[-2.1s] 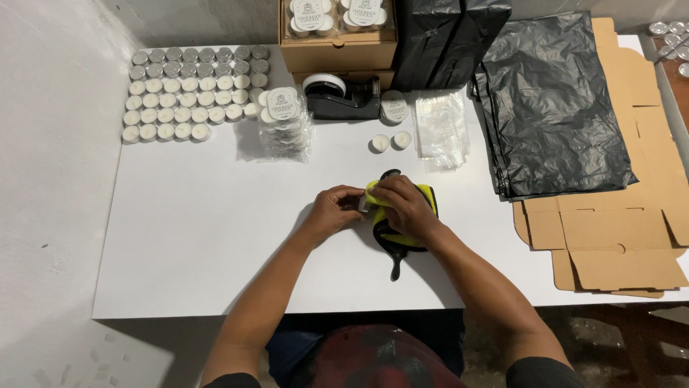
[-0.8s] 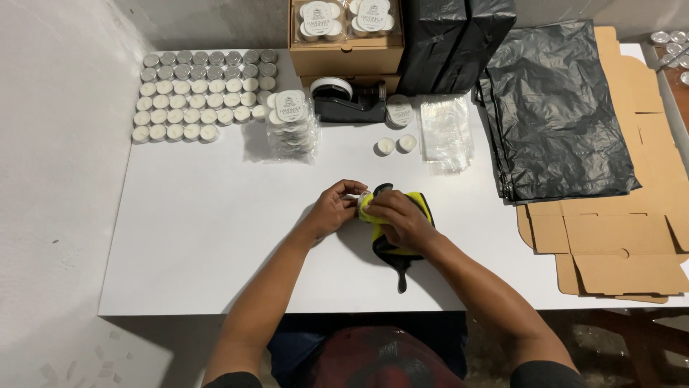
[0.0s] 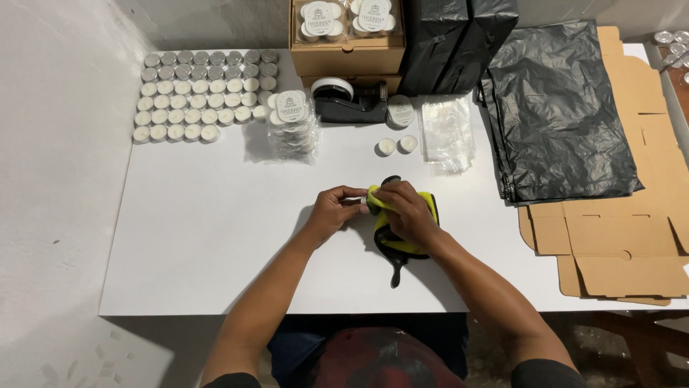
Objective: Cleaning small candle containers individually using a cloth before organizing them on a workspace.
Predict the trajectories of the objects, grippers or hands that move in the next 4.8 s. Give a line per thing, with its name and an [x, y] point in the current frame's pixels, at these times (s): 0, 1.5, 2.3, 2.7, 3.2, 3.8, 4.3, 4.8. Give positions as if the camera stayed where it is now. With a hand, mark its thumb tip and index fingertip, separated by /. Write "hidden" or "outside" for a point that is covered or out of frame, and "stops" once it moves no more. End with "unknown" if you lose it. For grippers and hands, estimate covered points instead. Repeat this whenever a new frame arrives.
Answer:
yellow and black cloth: [404, 226] [408, 224] [428, 222] [428, 220] [429, 219] [431, 228] [438, 225] [438, 232]
white tealight candle in metal cup: [367, 202] [368, 202] [362, 162] [370, 147] stops
white tealight candle in metal cup: [210, 133] [210, 133] [210, 133] [210, 133] [210, 133] [212, 134] [243, 160] [263, 177]
left hand: [368, 211]/[365, 194] [371, 211]/[369, 187] [364, 171]/[360, 154] [371, 156]/[365, 132] [321, 192]/[318, 190] [222, 149]/[212, 141] [252, 170]/[244, 165] [270, 184]/[257, 166]
right hand: [381, 200]/[374, 195] [383, 204]/[376, 198] [407, 190]/[400, 183] [407, 192]/[399, 184] [406, 190]/[399, 184] [411, 190]/[409, 183] [401, 205]/[407, 200] [406, 219]/[402, 206]

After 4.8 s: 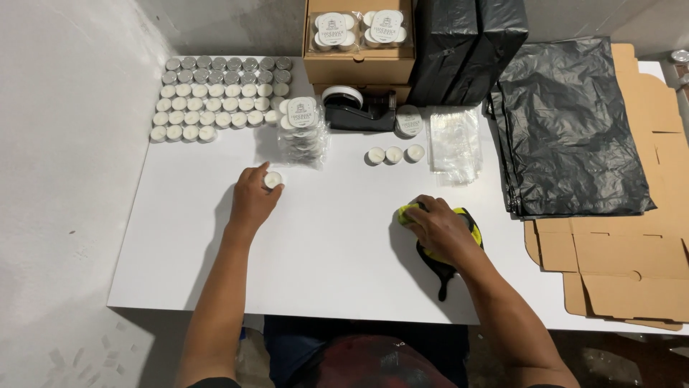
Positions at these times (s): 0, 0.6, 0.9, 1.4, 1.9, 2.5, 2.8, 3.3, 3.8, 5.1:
yellow and black cloth: [442, 242] [422, 238] [412, 230] [414, 235] [413, 231] [415, 230] [416, 232] stops
white tealight candle in metal cup: [272, 180] [362, 195] [378, 203] stops
left hand: [279, 187]/[267, 169] [361, 210]/[361, 190] [377, 214]/[378, 195] stops
right hand: [411, 228]/[407, 215] [400, 214]/[395, 204] [394, 207]/[389, 199] [385, 220]/[381, 215] [393, 205]/[390, 202] [391, 203]/[388, 198] [393, 204]/[389, 200] [387, 211]/[383, 207] stops

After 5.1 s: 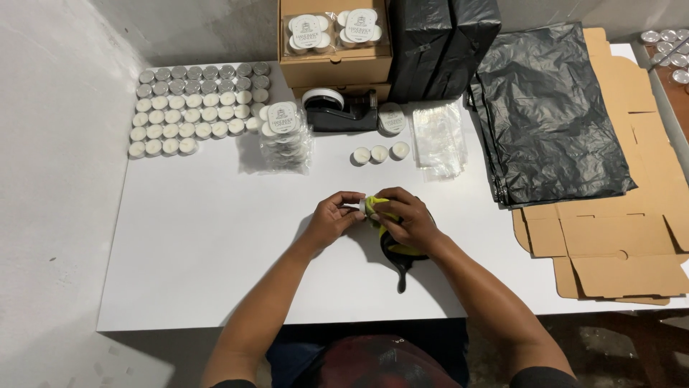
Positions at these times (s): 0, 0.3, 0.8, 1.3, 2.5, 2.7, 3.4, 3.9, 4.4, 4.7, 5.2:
right hand: [375, 213]/[372, 209] [376, 215]/[373, 212] [376, 207]/[372, 203] [374, 216]/[370, 208] [377, 219]/[372, 210] [377, 208]/[375, 197] [376, 216]/[372, 206] [378, 207]/[375, 195] stops

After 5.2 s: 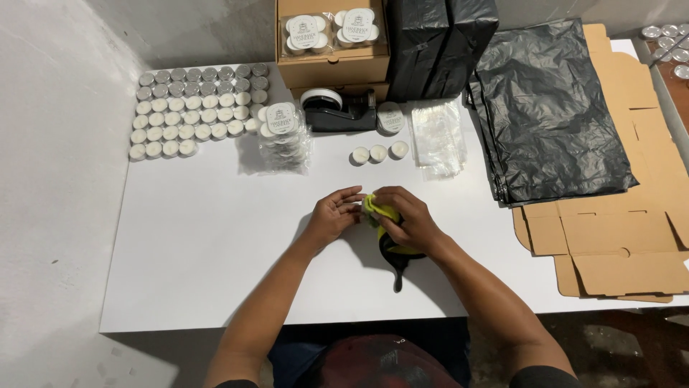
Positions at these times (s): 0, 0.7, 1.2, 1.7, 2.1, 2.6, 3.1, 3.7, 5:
left hand: [366, 219]/[361, 189] [366, 223]/[365, 198] [368, 222]/[365, 195] [365, 220]/[364, 199] [367, 221]/[366, 195] [366, 219]/[364, 199] [361, 224]/[363, 199] [361, 223]/[366, 200] [361, 225]/[367, 204]
right hand: [376, 212]/[373, 200] [377, 216]/[372, 205] [375, 212]/[372, 199] [378, 207]/[375, 195] [378, 210]/[375, 199] [381, 208]/[376, 196] [374, 219]/[370, 208] [372, 225]/[367, 217] [377, 218]/[373, 213]

